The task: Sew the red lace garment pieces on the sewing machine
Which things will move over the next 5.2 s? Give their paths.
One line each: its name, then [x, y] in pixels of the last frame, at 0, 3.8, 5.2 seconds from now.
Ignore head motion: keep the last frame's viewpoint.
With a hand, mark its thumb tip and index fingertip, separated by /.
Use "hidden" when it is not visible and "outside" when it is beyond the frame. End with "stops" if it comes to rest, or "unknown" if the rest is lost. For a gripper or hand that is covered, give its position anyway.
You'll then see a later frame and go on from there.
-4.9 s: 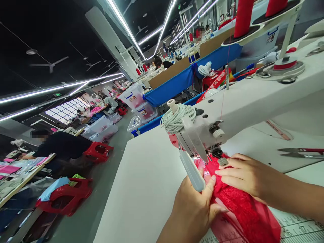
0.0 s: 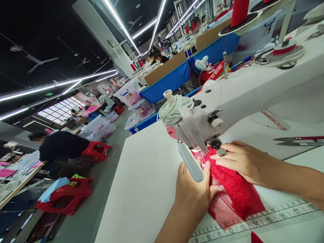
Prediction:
red lace garment piece: [230, 187] [224, 174] [225, 178]
left hand: [224, 186]/[208, 162] [205, 171]/[209, 181] [238, 206]/[211, 169]

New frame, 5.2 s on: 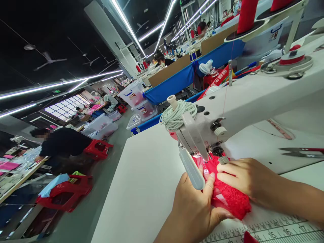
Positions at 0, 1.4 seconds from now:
left hand: [239, 217]/[212, 176] [243, 227]/[213, 178]
right hand: [225, 183]/[229, 187] [227, 172]/[233, 183]

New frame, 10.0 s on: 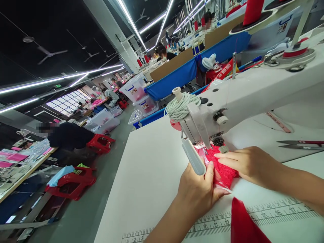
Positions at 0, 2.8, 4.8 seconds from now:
red lace garment piece: [220, 167] [213, 161] [214, 160]
left hand: [234, 193]/[211, 163] [210, 173]/[211, 178] [236, 195]/[211, 162]
right hand: [235, 162]/[221, 165] [230, 166]/[231, 178] unknown

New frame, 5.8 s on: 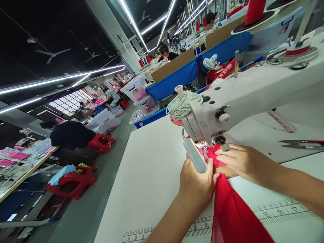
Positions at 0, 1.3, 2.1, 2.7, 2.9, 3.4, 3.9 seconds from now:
pointed red fabric piece: [235, 216] hidden [235, 210] [235, 211] [235, 209] stops
right hand: [224, 161]/[220, 165] [226, 158]/[226, 167] [227, 155]/[231, 166] [232, 153]/[227, 162] [231, 164]/[218, 168] unknown

